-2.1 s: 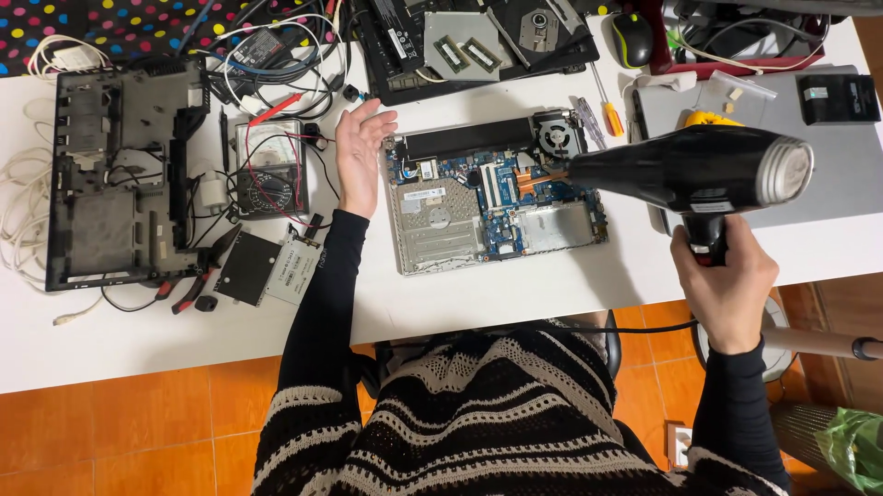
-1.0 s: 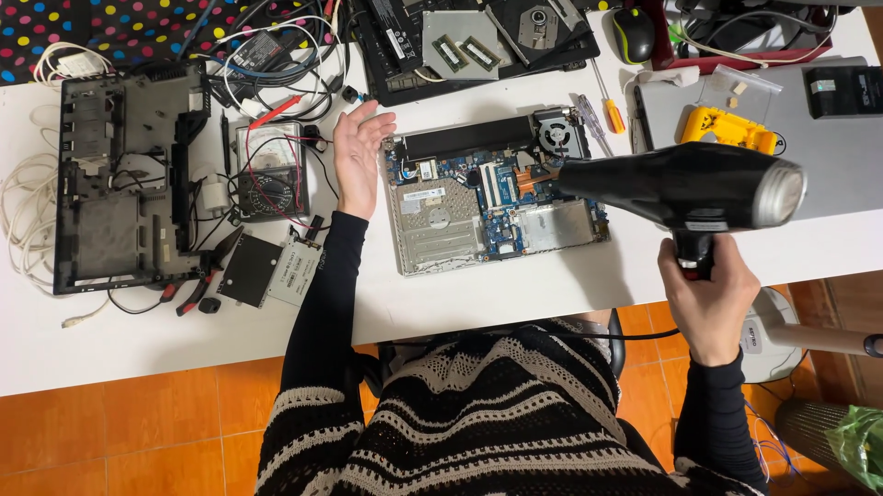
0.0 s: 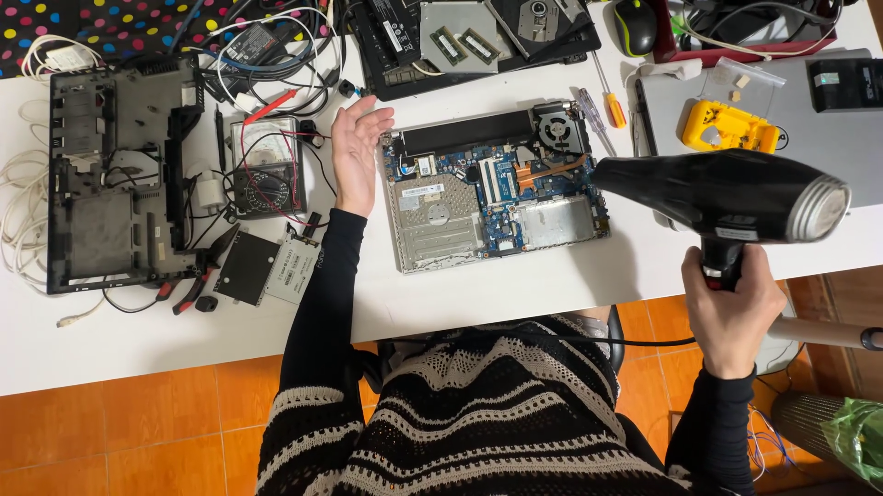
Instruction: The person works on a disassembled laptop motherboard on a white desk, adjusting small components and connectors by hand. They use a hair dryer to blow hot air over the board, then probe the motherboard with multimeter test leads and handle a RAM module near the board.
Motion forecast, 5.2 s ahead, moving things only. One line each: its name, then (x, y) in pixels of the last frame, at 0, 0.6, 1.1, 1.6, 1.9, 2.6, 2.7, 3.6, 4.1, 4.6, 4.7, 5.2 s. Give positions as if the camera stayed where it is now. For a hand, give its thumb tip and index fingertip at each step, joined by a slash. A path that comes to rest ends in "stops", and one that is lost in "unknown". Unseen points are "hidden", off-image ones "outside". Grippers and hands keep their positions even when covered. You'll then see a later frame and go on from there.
black hair dryer: (726, 197) (720, 198) (726, 207) (696, 215) (657, 226) (630, 250) (631, 250) (657, 234) (670, 226) (665, 232) (662, 231) (686, 216)
right hand: (698, 256)/(714, 271) (693, 256)/(714, 275) (698, 257)/(717, 266) (676, 259)/(694, 257) (649, 270)/(663, 257) (639, 299)/(653, 285) (640, 299)/(656, 286) (651, 285)/(670, 279) (653, 280)/(672, 273) (655, 280)/(675, 273) (653, 281)/(671, 271) (663, 267)/(681, 268)

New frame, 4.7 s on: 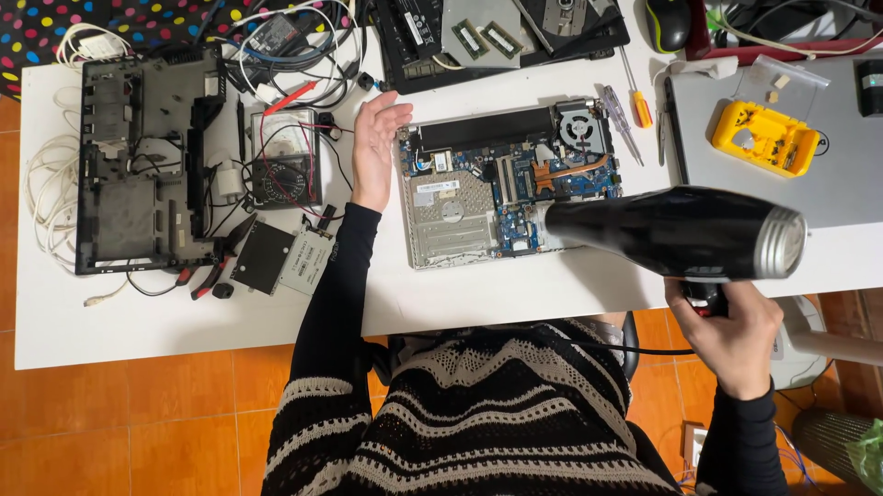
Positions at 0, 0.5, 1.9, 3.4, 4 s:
black hair dryer: (688, 234) (716, 219) (764, 213) (726, 186) (683, 198)
right hand: (677, 286)/(696, 276) (688, 272)/(707, 273) (740, 274)/(764, 269) (699, 243)/(716, 242) (663, 251)/(683, 244)

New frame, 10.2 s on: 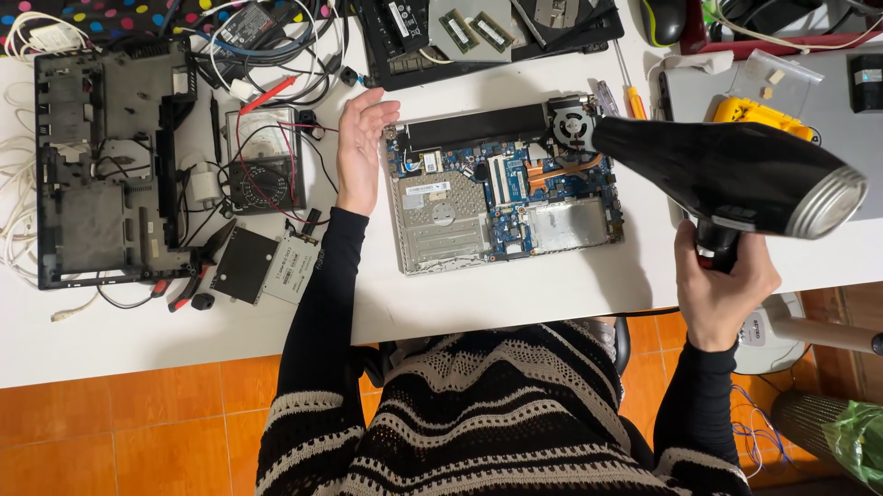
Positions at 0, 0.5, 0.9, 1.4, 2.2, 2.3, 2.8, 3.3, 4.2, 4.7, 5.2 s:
black hair dryer: (730, 176) (718, 171) (727, 163) (712, 156) (722, 156) (724, 156) (733, 163) (741, 168) (729, 175) (724, 182) (728, 196)
right hand: (690, 228)/(707, 223) (683, 225)/(699, 229) (685, 220)/(701, 215) (682, 216)/(697, 219) (684, 214)/(699, 217) (685, 216)/(700, 217) (690, 221)/(704, 228) (696, 226)/(708, 234) (682, 227)/(701, 223) (679, 234)/(699, 227) (685, 244)/(701, 249)

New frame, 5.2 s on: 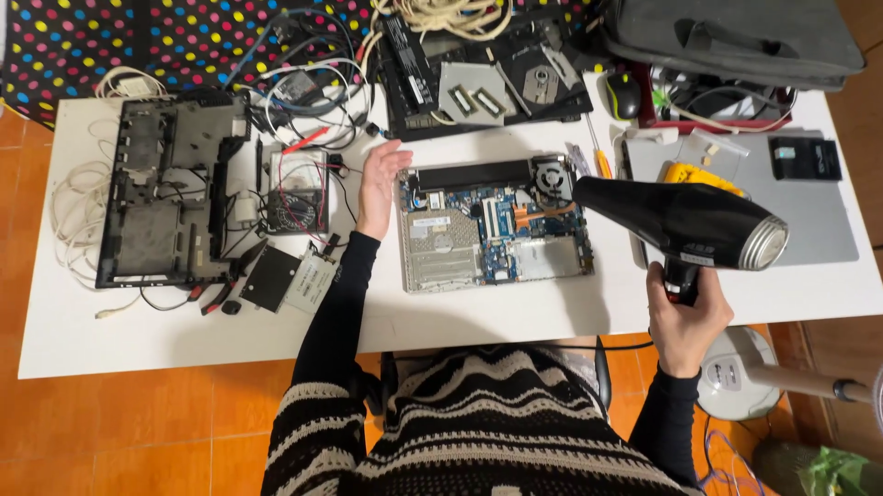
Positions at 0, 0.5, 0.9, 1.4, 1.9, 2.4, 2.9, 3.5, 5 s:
black hair dryer: (688, 225) (684, 214) (671, 199) (664, 200) (652, 197) (587, 198) (507, 201) (505, 211) (622, 244)
left hand: (371, 152)/(402, 145) (371, 156)/(398, 147) (371, 160)/(399, 152) stops
right hand: (656, 265)/(670, 269) (652, 254)/(668, 255) (644, 245)/(659, 245) (639, 241)/(653, 238) (634, 243)/(647, 245) (581, 242)/(594, 232) (518, 243)/(529, 229) (526, 253)/(531, 230) (609, 283)/(624, 280)

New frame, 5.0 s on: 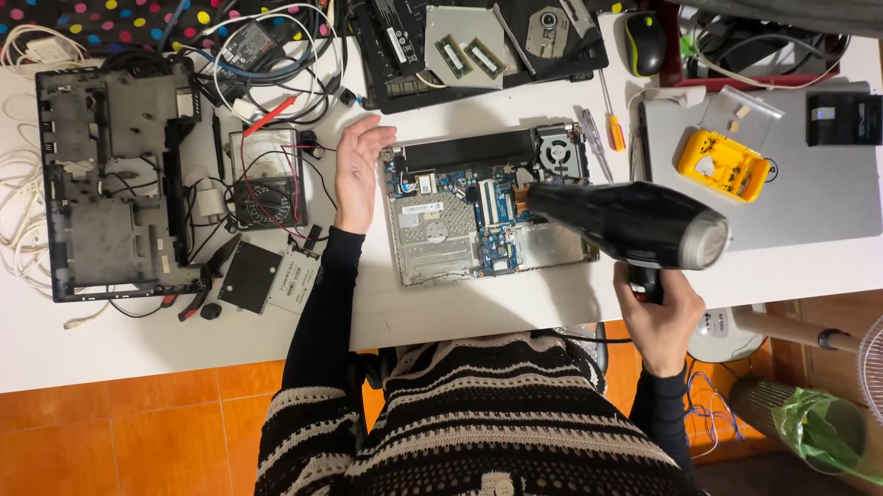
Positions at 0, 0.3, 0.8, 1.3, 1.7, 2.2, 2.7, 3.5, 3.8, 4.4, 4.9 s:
black hair dryer: (639, 226) (697, 224) (706, 223) (720, 236) (711, 240) (704, 232) (681, 214) (690, 200) (678, 211) (680, 216) (691, 220)
right hand: (620, 269)/(637, 266) (660, 273)/(674, 285) (668, 273)/(682, 279) (679, 276)/(699, 274) (675, 277)/(695, 274) (668, 272)/(688, 265) (644, 254)/(660, 253) (651, 247)/(666, 247) (643, 260)/(657, 266) (644, 264)/(664, 257) (649, 263)/(666, 258)

